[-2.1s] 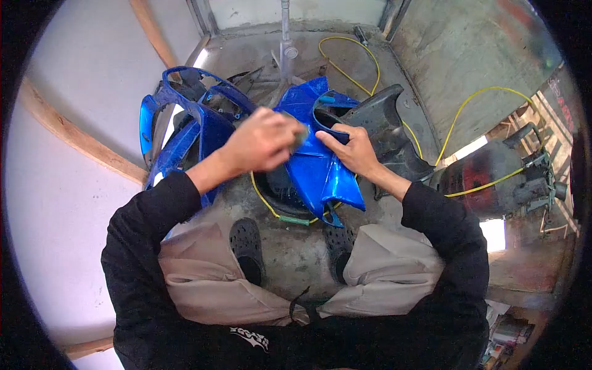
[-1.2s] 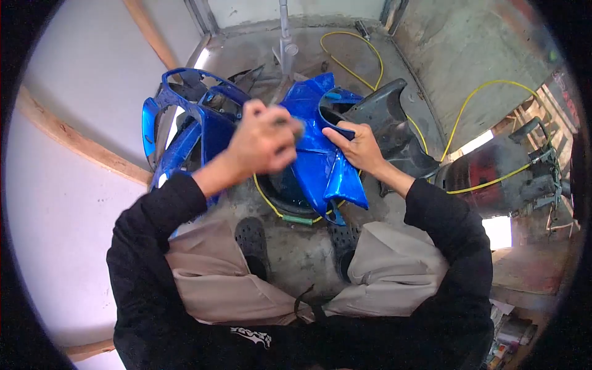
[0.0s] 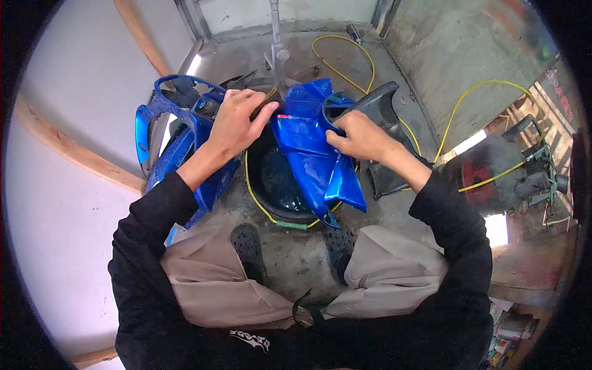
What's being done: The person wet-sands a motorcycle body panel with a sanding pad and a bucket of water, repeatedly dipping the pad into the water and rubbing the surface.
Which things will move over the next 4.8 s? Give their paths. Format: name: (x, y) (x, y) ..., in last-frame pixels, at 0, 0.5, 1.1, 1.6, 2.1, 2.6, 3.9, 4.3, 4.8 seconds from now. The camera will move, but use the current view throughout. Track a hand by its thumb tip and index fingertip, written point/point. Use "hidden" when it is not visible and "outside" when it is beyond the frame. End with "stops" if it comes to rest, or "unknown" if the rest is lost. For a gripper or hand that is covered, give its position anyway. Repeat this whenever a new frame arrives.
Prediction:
glossy blue motorcycle panel with red sticker: (313, 150) (322, 150) (325, 148) (314, 151) (312, 152) (312, 151) (322, 149) (320, 152) (326, 150)
small dark sanding pad: (268, 100) (317, 165) (322, 169) (294, 125) (289, 119) (285, 115) (318, 156) (315, 127) (327, 171)
left hand: (274, 111)/(268, 102) (305, 169)/(316, 155) (308, 174)/(319, 157) (286, 135)/(290, 127) (279, 131)/(280, 122) (278, 130)/(276, 117) (309, 168)/(313, 157) (310, 145)/(305, 138) (314, 172)/(316, 165)
right hand: (327, 136)/(340, 137) (323, 119)/(325, 133) (317, 126)/(319, 130) (318, 125)/(323, 136) (317, 125)/(326, 139) (317, 126)/(326, 138) (324, 124)/(332, 140) (328, 126)/(327, 136) (326, 127)/(324, 132)

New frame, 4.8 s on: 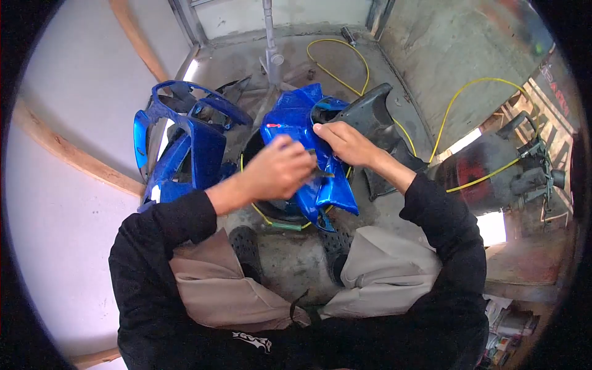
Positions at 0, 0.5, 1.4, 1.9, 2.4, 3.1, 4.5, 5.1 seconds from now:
glossy blue motorcycle panel with red sticker: (317, 152) (307, 156) (304, 156) (314, 162) (313, 162) (313, 160) stops
small dark sanding pad: (318, 172) (284, 133) (296, 158) (302, 156) (292, 129) (295, 142) (296, 135) (297, 135)
left hand: (306, 174)/(307, 166) (282, 156)/(283, 147) (289, 166)/(277, 166) (292, 164)/(287, 158) (284, 142)/(279, 141) (284, 154)/(283, 148) (291, 147)/(296, 130) (289, 146)/(294, 132)
right hand: (316, 130)/(315, 135) (314, 129)/(322, 140) (312, 128)/(325, 141) (322, 133)/(331, 148) (317, 137)/(324, 147) (319, 132)/(329, 147) (316, 131)/(317, 142) (317, 131)/(319, 144)

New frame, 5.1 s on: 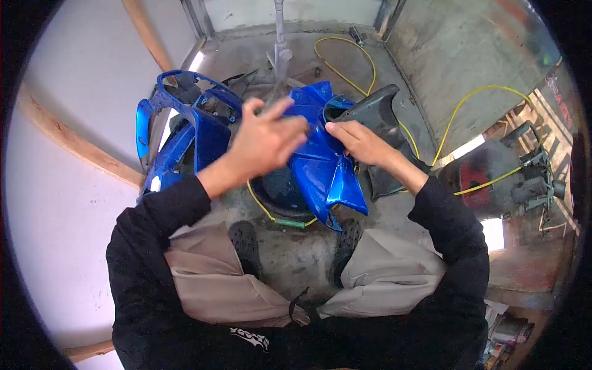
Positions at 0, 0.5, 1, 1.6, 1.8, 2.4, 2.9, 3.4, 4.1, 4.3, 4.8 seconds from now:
small dark sanding pad: (307, 130) (314, 161) (310, 157) (307, 147) (294, 124) (304, 125) (295, 111) (316, 158) (313, 132) (325, 167) (314, 142)
left hand: (299, 141)/(304, 127) (305, 170)/(310, 159) (303, 168)/(310, 155) (303, 161)/(306, 150) (289, 132)/(290, 122) (298, 141)/(302, 127) (297, 122)/(297, 113) (313, 166)/(320, 151) (306, 145)/(309, 131) (318, 179)/(324, 166) (310, 158)/(315, 144)

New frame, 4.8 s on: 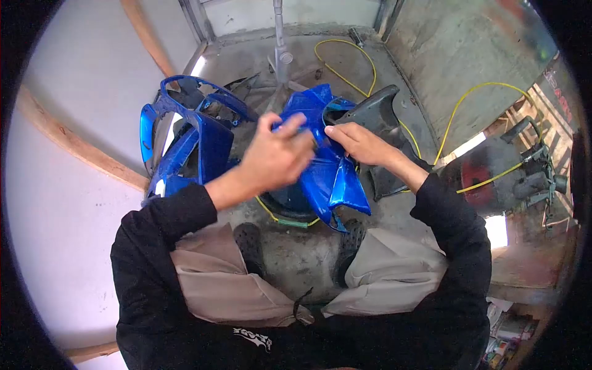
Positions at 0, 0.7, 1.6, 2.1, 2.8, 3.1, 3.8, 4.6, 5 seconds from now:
small dark sanding pad: (313, 143) (322, 170) (314, 136) (318, 162) (303, 133) (299, 124) (308, 140) (320, 142) (316, 124)
left hand: (309, 158)/(314, 145) (315, 176)/(321, 162) (308, 147)/(308, 133) (308, 172)/(317, 159) (295, 141)/(303, 128) (293, 137)/(298, 126) (294, 150)/(303, 136) (309, 151)/(316, 139) (305, 138)/(308, 119)

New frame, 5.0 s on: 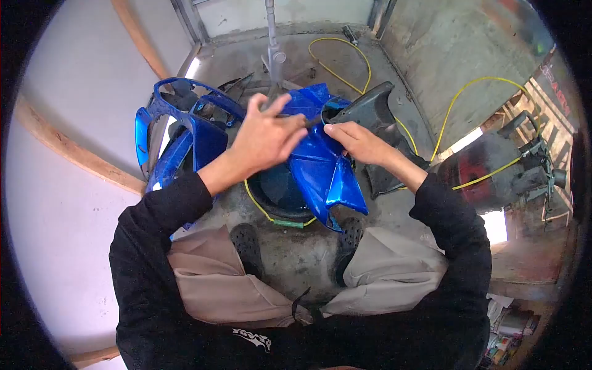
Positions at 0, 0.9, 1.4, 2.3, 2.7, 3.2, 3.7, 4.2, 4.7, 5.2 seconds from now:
glossy blue motorcycle panel with red sticker: (317, 155) (317, 155) (321, 156) (316, 155) (317, 154) (306, 158) (319, 130) stops
small dark sanding pad: (310, 123) (309, 117) (316, 143) (247, 97) (249, 112) (247, 129) hidden hidden hidden hidden
left hand: (299, 137)/(302, 118) (302, 135)/(302, 121) (311, 158)/(314, 142) (251, 99)/(235, 113) (249, 104)/(251, 108) (250, 129)/(247, 118) (269, 178)/(271, 170) (284, 174)/(282, 173) (280, 173)/(283, 163) (281, 173)/(280, 174)
right hand: (325, 128)/(326, 143) (329, 126)/(326, 138) (328, 130)/(325, 137) (329, 128)/(334, 145) (312, 133)/(329, 131) (315, 151)/(322, 144) (325, 116)/(334, 113) stops

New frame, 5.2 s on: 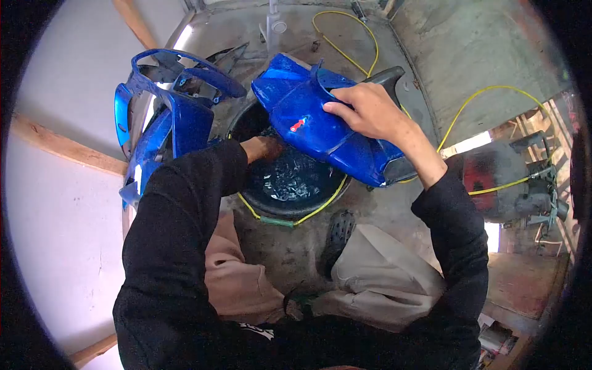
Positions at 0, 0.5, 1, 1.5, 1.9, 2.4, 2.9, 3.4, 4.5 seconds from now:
glossy blue motorcycle panel with red sticker: (319, 119) (321, 121) (320, 125) (315, 126) (310, 149) (309, 148) (309, 153) (306, 154) (310, 151)
small dark sanding pad: hidden hidden (259, 152) (240, 115) (268, 141) (271, 127) (277, 131) (286, 148) (280, 137)
left hand: (272, 156)/(270, 156) (275, 156)/(277, 151) (260, 150)/(265, 146) (236, 117)/(242, 102) (258, 153)/(273, 140) (268, 150)/(274, 133) (268, 154)/(277, 137) (273, 169)/(281, 154) (275, 165)/(286, 143)
right hand: (327, 108)/(338, 104) (329, 107)/(340, 104) (326, 109)/(340, 106) (320, 119)/(334, 113) (306, 132)/(320, 129) (303, 127)/(317, 129) (301, 131)/(324, 136) (301, 131)/(320, 134) (302, 126)/(322, 132)

